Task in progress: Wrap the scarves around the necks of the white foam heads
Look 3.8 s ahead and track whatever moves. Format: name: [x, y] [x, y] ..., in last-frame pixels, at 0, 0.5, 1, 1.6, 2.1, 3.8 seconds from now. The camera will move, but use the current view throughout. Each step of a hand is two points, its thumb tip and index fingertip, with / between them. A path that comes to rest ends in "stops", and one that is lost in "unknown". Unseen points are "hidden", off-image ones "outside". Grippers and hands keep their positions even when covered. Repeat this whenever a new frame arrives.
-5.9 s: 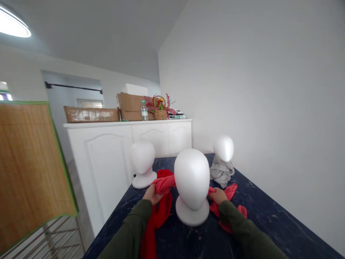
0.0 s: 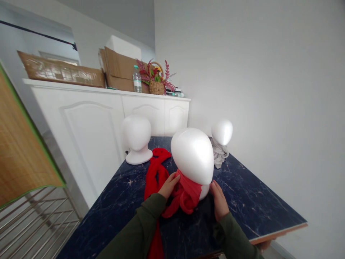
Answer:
coral pink scarf: [188, 191] [218, 186] [223, 171] [227, 159] stops
red scarf: [155, 176] [155, 176] [155, 176] [159, 173] [186, 186] [204, 177]
white foam head: [192, 156] [239, 157] [243, 151] [246, 145] stops
left hand: [181, 175]/[183, 172] [184, 178]/[185, 174] [185, 181]/[185, 178] [160, 180]/[157, 172] [188, 198]/[199, 188] [141, 189]/[144, 193]

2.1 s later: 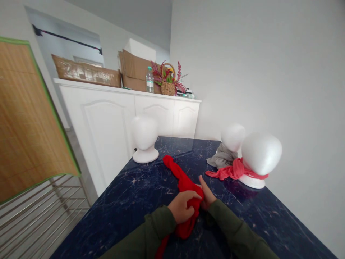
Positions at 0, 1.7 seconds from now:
red scarf: [189, 193] [209, 187]
left hand: [189, 208]/[202, 198] [141, 191]/[144, 196]
right hand: [197, 180]/[189, 185] [217, 174]/[212, 173]

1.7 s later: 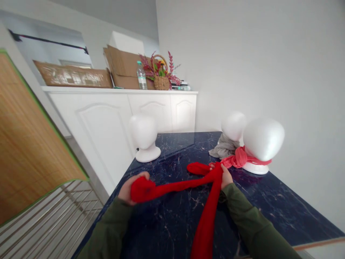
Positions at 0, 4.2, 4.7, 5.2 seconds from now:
red scarf: [213, 178] [236, 204] [203, 223] [204, 224]
left hand: [146, 191]/[150, 195] [144, 157]/[144, 164] [203, 229]/[212, 218] [206, 230]/[208, 212]
right hand: [220, 165]/[215, 164] [213, 171]/[216, 174] [206, 215]/[204, 211] [198, 246]/[199, 225]

